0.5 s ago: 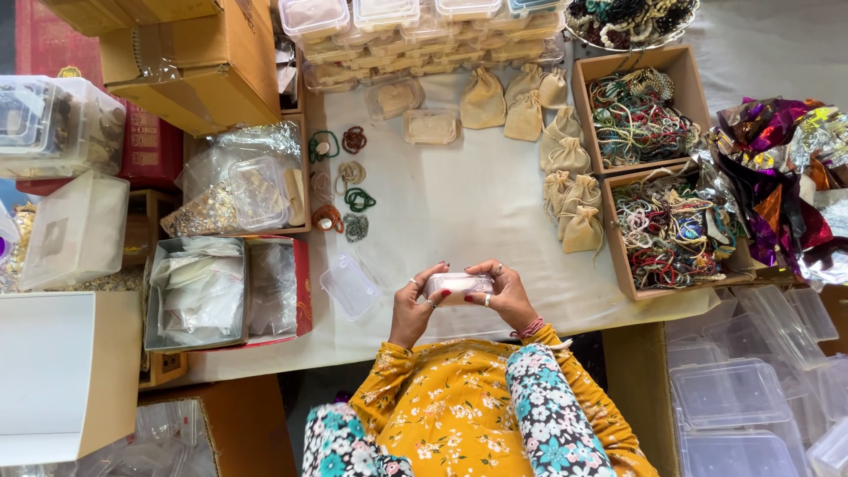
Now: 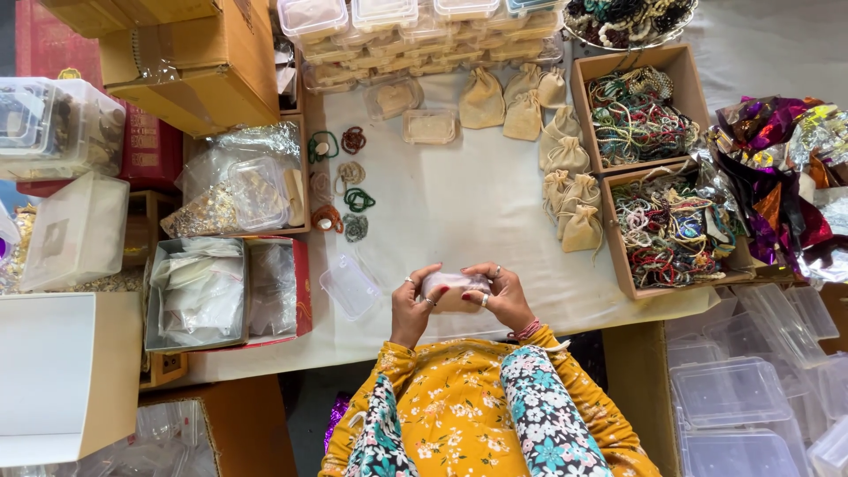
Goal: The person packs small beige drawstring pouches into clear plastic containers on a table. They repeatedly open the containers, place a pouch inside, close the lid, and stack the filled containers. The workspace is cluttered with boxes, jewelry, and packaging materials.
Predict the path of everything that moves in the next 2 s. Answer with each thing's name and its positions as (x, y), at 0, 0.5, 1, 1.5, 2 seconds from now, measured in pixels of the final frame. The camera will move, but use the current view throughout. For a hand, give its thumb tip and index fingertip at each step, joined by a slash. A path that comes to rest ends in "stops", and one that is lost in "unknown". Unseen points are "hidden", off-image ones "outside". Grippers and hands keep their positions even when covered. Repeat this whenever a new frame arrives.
right hand: (466, 296)/(465, 274) (467, 290)/(462, 280) (466, 294)/(461, 274) (466, 299)/(462, 290) (461, 299)/(458, 291)

